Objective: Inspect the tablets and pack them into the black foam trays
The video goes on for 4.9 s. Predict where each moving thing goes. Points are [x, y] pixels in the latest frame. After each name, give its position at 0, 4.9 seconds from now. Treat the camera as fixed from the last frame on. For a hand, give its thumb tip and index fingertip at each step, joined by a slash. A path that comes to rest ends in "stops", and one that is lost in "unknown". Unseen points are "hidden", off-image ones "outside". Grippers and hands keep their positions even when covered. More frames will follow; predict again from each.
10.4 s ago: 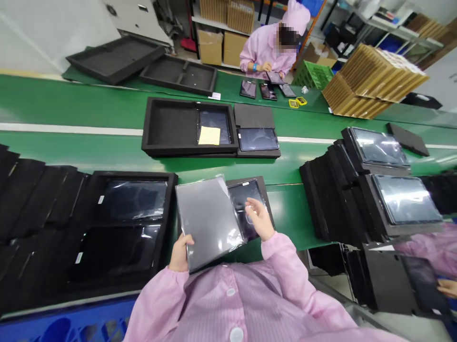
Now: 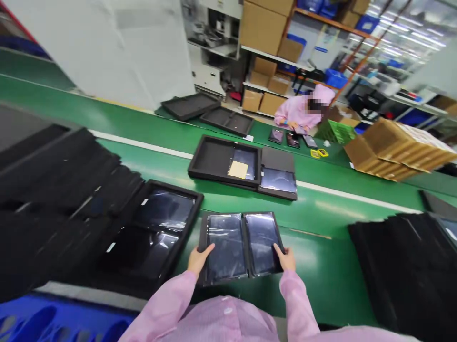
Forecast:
deep black foam tray with tablets: [151, 234] [262, 254]
tablet in clear film: [139, 253] [282, 253]
left hand: [212, 245]/[207, 249] [227, 243]/[226, 229]

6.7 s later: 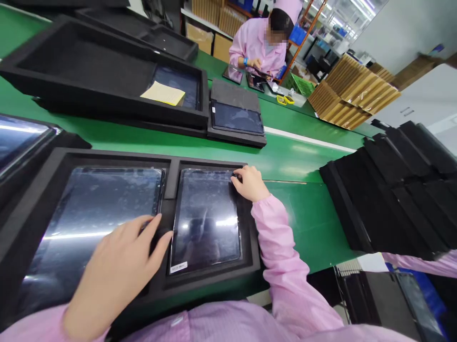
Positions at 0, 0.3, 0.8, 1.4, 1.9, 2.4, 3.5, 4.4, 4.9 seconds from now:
tablet in clear film: [207, 219] [208, 219] [211, 201] [211, 212] [215, 211] [210, 216] [211, 213] [221, 222] [223, 221]
left hand: [175, 230]/[167, 223] [192, 217]/[178, 211] [187, 194]/[185, 188] [193, 213]/[183, 197] unknown
right hand: [233, 178]/[230, 179] [229, 173]/[228, 178] [252, 156]/[256, 149] [249, 167]/[246, 147] [248, 167]/[245, 151] [249, 166]/[243, 159] [257, 170]/[253, 155] [245, 173]/[238, 159] [246, 165]/[234, 151]

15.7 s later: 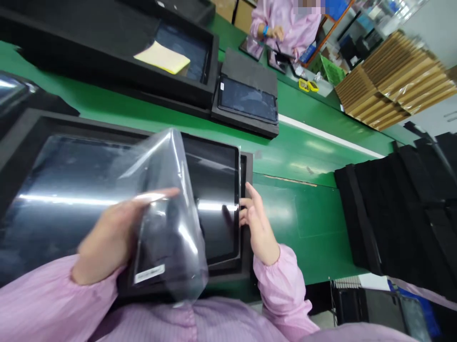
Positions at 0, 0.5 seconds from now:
tablet in clear film: [191, 207] [202, 215]
left hand: [151, 193]/[176, 195] [186, 216]/[189, 189]
right hand: [244, 207]/[243, 186] [226, 231]/[245, 201]

